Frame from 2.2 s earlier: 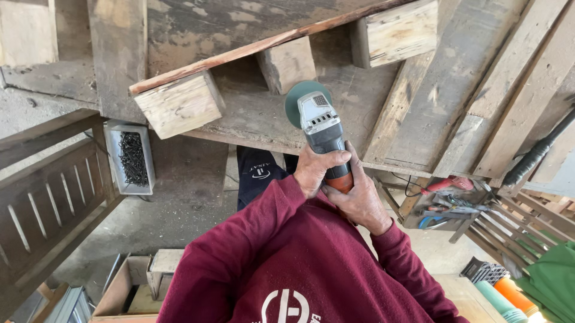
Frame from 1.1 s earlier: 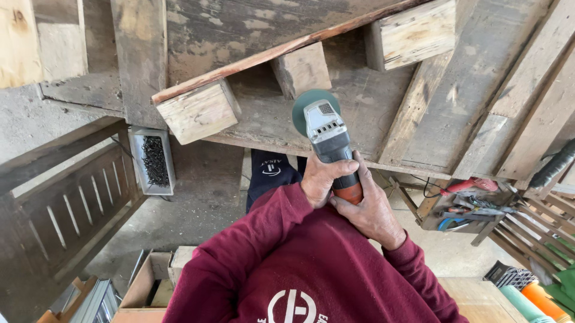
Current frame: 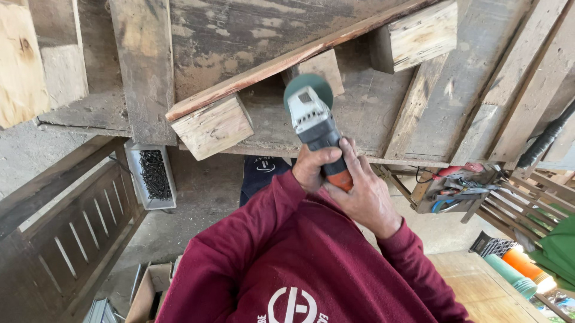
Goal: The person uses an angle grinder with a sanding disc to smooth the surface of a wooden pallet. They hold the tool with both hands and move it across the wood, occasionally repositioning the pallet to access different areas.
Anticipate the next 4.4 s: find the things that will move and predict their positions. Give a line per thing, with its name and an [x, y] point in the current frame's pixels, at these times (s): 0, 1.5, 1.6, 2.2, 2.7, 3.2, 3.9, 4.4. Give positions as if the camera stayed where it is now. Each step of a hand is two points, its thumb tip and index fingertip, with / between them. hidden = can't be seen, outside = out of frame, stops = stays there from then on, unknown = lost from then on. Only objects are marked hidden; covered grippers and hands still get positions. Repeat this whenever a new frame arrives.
angle grinder with sanding disc: [319, 133] [341, 163] [340, 160] [370, 159] [402, 173] [467, 158] [471, 149] [483, 147]
left hand: [336, 154]/[342, 139] [360, 190]/[362, 176] [358, 182]/[361, 168] [386, 187]/[384, 169] [426, 206]/[414, 165] [425, 235]/[428, 206] [441, 219]/[441, 206] [363, 156]/[345, 132]
right hand: [325, 186]/[348, 137] [340, 217]/[369, 172] [340, 211]/[367, 168] [357, 208]/[393, 169] [386, 198]/[401, 165] [452, 179]/[446, 149] [462, 166]/[450, 140] [475, 168]/[470, 147]

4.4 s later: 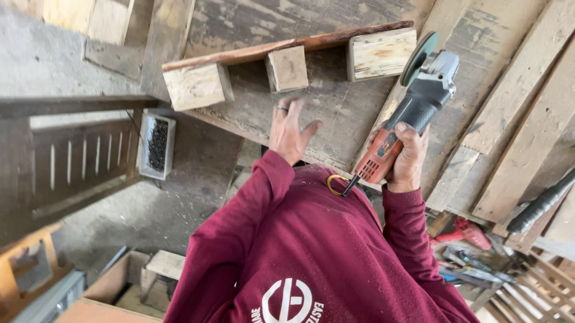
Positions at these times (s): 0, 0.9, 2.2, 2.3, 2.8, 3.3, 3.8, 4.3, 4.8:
angle grinder with sanding disc: [412, 109] [370, 50] [377, 39] [383, 43] [405, 93] [426, 169] [418, 193] [402, 176] [404, 169]
wooden pallet plank with three blocks: [287, 61] [300, 21] [307, 9] [306, 8] [311, 30] [329, 34] [341, 51] [349, 74] [419, 56]
left hand: [320, 125]/[307, 100] [313, 30]/[307, 12] [293, 47]/[330, 28] [294, 43]/[331, 27] [297, 72]/[336, 52] [330, 137]/[372, 125] [333, 164]/[380, 135] [337, 107]/[337, 45] [381, 104]/[415, 56]
right hand: [402, 126]/[407, 114] [347, 65]/[370, 52] [353, 45]/[378, 42] [359, 51]/[383, 47] [380, 98]/[403, 93] [402, 175]/[418, 170] [399, 203]/[415, 192] [382, 185]/[402, 171] [380, 172]/[405, 168]

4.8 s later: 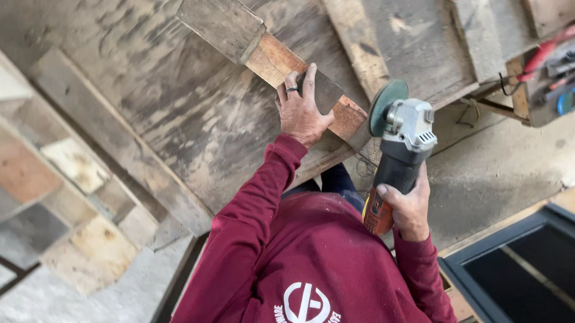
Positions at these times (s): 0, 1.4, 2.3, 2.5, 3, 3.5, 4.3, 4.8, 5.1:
angle grinder with sanding disc: [400, 159] [428, 193] [379, 218] [353, 215] [305, 210] [312, 204] stops
wooden pallet plank with three blocks: [308, 85] [274, 149] [274, 149] [274, 149] [274, 149] [285, 146] stops
left hand: [332, 113]/[311, 65] [366, 184]/[372, 160] [347, 264]/[361, 252] [324, 244]/[310, 220] [317, 219]/[307, 210] [290, 166]/[289, 158] [296, 156]/[294, 152] stops
right hand: [381, 188]/[401, 151] [426, 207]/[412, 188] [373, 225]/[366, 216] [348, 227]/[344, 212] [304, 229]/[301, 204] [309, 216]/[302, 201] [307, 211]/[303, 197] stops

